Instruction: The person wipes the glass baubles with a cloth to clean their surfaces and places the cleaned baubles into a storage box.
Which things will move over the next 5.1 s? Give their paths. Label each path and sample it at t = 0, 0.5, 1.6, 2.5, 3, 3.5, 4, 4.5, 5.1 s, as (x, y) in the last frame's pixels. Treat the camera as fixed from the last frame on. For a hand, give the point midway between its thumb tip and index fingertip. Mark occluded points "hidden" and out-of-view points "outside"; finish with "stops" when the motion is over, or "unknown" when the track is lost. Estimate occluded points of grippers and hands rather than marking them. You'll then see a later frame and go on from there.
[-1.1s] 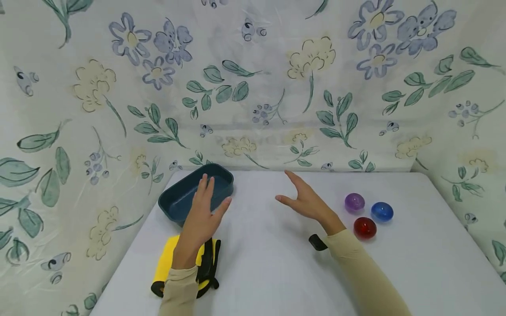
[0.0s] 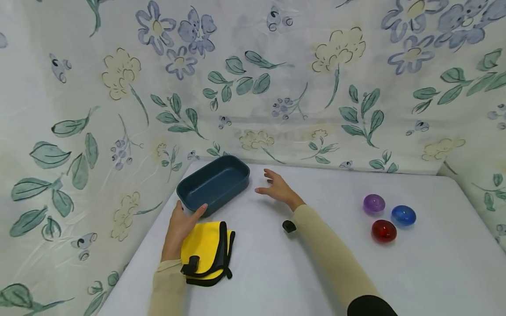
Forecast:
dark teal storage box: (213, 185) (214, 185) (224, 189) (251, 186) (269, 185) (282, 184) (296, 184) (306, 185) (307, 184)
left hand: (180, 203) (185, 203) (190, 204) (216, 197) (233, 193) (244, 190) (254, 188) (263, 185) (266, 185)
right hand: (247, 179) (234, 178) (237, 182) (264, 182) (283, 183) (296, 186) (307, 188) (320, 190) (322, 190)

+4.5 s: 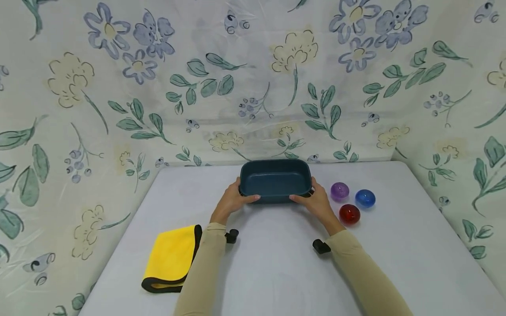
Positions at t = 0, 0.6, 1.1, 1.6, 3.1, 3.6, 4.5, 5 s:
left hand: (235, 185) (238, 184) (238, 184) (239, 184) (239, 184) (238, 185) (170, 192) (139, 225)
right hand: (289, 185) (292, 185) (295, 182) (326, 177) (351, 197) stops

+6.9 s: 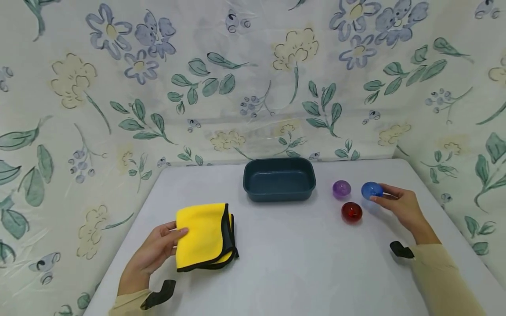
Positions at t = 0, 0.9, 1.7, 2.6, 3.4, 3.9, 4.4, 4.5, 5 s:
yellow cloth with black trim: (205, 235) (245, 207) (269, 194) (267, 205) (273, 206) (270, 203) (267, 202) stops
blue glass bauble: (372, 190) (336, 179) (304, 181) (278, 196) (278, 189) (282, 190) (284, 193) (284, 194) (283, 198)
left hand: (180, 225) (221, 196) (244, 185) (250, 194) (253, 195) (250, 193) (248, 192) stops
right hand: (359, 190) (326, 177) (292, 180) (266, 194) (268, 188) (269, 189) (272, 194) (272, 195) (270, 198)

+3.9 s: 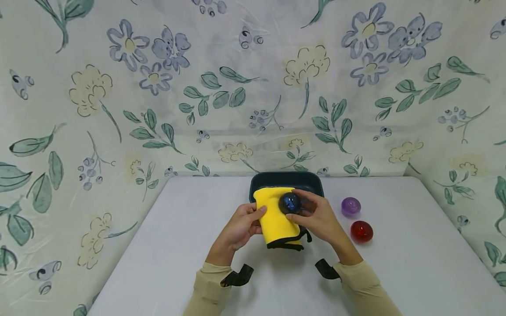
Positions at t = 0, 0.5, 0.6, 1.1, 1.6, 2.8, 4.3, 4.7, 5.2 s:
blue glass bauble: (289, 204) (292, 207) (291, 208) (290, 212) (287, 214) (290, 205) (284, 217) (282, 216) (281, 212)
right hand: (276, 202) (279, 207) (279, 208) (277, 211) (274, 213) (278, 205) (272, 216) (270, 215) (269, 212)

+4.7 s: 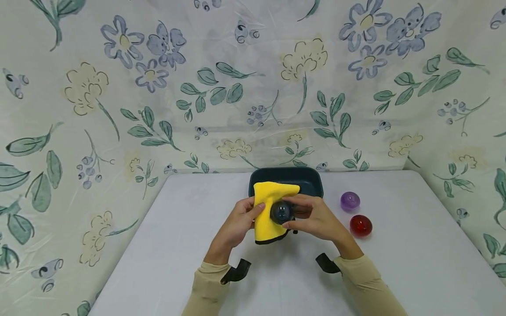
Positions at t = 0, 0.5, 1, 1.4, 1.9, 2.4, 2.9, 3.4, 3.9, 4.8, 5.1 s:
blue glass bauble: (281, 212) (279, 208) (281, 204) (282, 203) (288, 202) (290, 206) (286, 214) (282, 214) (280, 211) (284, 203) (288, 200)
right hand: (268, 211) (268, 208) (270, 204) (271, 203) (274, 202) (276, 206) (273, 213) (268, 214) (267, 211) (270, 202) (274, 200)

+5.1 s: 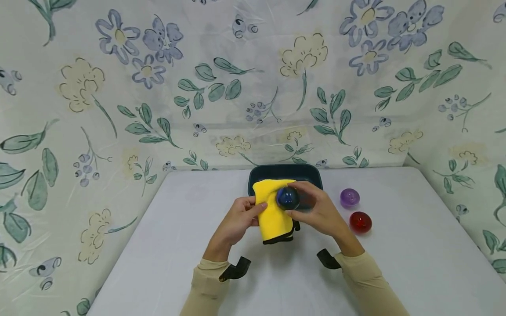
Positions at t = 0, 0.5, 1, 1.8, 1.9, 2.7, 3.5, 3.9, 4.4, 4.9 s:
blue glass bauble: (288, 198) (290, 203) (288, 208) (282, 207) (282, 205) (285, 201) (291, 203) (291, 207) (286, 213) (283, 213)
right hand: (273, 198) (274, 202) (272, 209) (267, 209) (268, 207) (272, 201) (276, 203) (275, 207) (271, 214) (268, 214)

